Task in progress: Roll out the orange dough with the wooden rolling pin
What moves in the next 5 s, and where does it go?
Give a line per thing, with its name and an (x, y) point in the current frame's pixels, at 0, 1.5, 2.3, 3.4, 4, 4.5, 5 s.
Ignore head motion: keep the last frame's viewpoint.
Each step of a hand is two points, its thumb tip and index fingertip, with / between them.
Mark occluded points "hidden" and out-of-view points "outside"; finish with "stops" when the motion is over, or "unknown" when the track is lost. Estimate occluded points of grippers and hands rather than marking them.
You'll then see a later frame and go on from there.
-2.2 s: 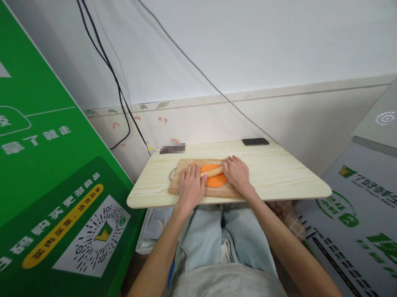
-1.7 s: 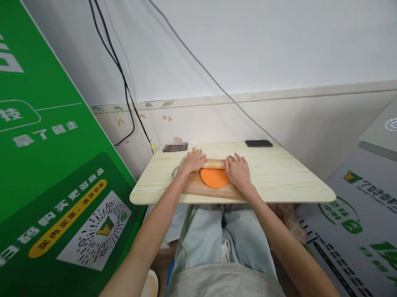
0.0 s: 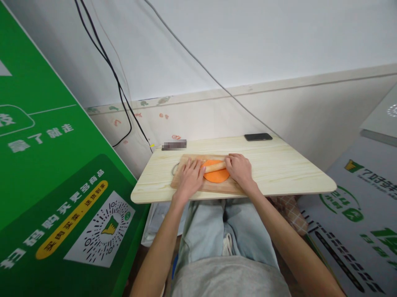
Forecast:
wooden rolling pin: (215, 167) (213, 165) (213, 168) (213, 176) (211, 165) (214, 167) (212, 161)
left hand: (203, 167)/(202, 161) (202, 159)/(202, 158) (201, 166)/(202, 160) (208, 186)/(206, 172) (196, 156)/(193, 150) (207, 165)/(201, 158) (202, 150)/(198, 142)

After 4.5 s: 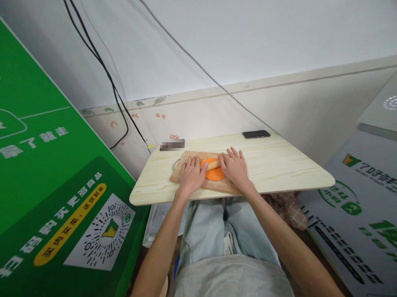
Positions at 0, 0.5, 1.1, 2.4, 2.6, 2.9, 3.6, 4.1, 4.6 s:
wooden rolling pin: (212, 165) (211, 159) (211, 156) (212, 159) (216, 167) (213, 161) (214, 162) stops
left hand: (205, 164)/(199, 156) (200, 149)/(196, 141) (200, 144)/(198, 139) (201, 153)/(199, 148) (207, 167)/(201, 158) (206, 155)/(200, 150) (208, 162)/(202, 157) stops
right hand: (221, 157)/(221, 156) (221, 156)/(220, 154) (220, 149)/(222, 154) (219, 152)/(220, 150) (225, 166)/(225, 156) (220, 155)/(221, 151) (220, 156)/(218, 155) (219, 156)/(222, 150) (215, 153)/(215, 151)

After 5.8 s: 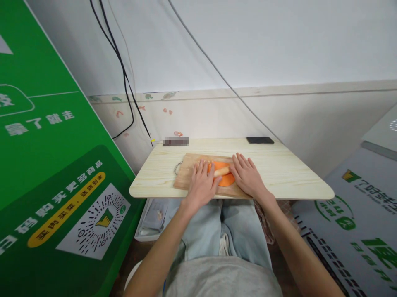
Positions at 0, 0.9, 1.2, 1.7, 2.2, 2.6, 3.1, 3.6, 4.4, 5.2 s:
wooden rolling pin: (222, 172) (221, 170) (218, 167) (219, 166) (217, 165) (218, 169) (221, 170) (222, 169) (224, 174) (224, 177)
left hand: (219, 176)/(213, 163) (218, 171)/(213, 162) (214, 165)/(209, 159) (216, 166)/(211, 160) (214, 167)/(210, 162) (211, 178)/(213, 167) (212, 163)/(213, 155) (212, 163)/(211, 158) (212, 170)/(211, 162) (214, 175)/(208, 165)
right hand: (231, 167)/(231, 156) (229, 165)/(227, 156) (223, 158)/(221, 155) (223, 159)/(221, 152) (220, 155)/(216, 151) (229, 165)/(222, 161) (233, 166)/(230, 169) (235, 162)/(234, 157) (236, 167)/(236, 163) (237, 175)/(238, 166)

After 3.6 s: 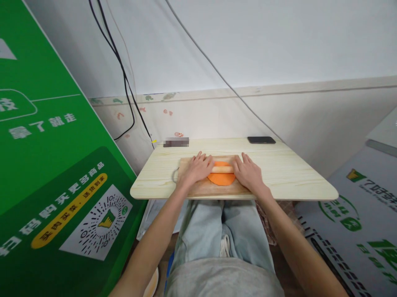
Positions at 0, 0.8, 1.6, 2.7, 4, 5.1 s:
wooden rolling pin: (222, 169) (224, 174) (225, 178) (222, 169) (224, 173) (223, 181)
left hand: (212, 164)/(211, 159) (213, 171)/(211, 162) (215, 176)/(208, 165) (213, 160)/(208, 157) (219, 168)/(215, 161) (218, 183)/(216, 171)
right hand: (235, 162)/(235, 157) (236, 167)/(236, 163) (237, 175)/(238, 166) (231, 159)/(231, 164) (229, 166)/(228, 160) (231, 181)/(230, 168)

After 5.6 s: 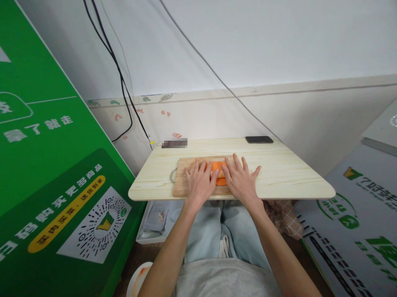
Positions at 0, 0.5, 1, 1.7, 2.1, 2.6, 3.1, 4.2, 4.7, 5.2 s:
wooden rolling pin: (221, 174) (220, 174) (220, 180) (219, 176) (218, 166) (218, 163) (218, 164) (219, 168) (221, 166) (222, 164)
left hand: (216, 171)/(213, 163) (214, 171)/(211, 163) (214, 184)/(212, 171) (214, 179)/(212, 167) (213, 158)/(209, 152) (211, 154)/(208, 151) (212, 155)/(209, 158) (215, 157)/(212, 161) stops
right hand: (225, 168)/(224, 158) (223, 167)/(223, 159) (226, 181)/(225, 169) (226, 175)/(224, 166) (223, 157)/(221, 155) (220, 153)/(219, 151) (222, 156)/(223, 150) (223, 167)/(230, 159) (227, 164)/(231, 159) (229, 157)/(230, 157)

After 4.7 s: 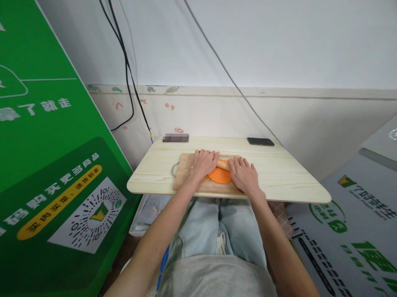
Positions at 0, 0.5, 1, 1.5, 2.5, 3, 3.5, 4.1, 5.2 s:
left hand: (218, 153)/(215, 158) (217, 153)/(216, 158) (214, 152)/(213, 158) stops
right hand: (230, 163)/(233, 158) (232, 157)/(233, 156) (229, 168)/(237, 163) (232, 167)/(237, 163) (232, 166)/(238, 163) (226, 180)/(236, 169) (238, 158)/(244, 156) (240, 157)/(241, 160) (231, 177)/(239, 169)

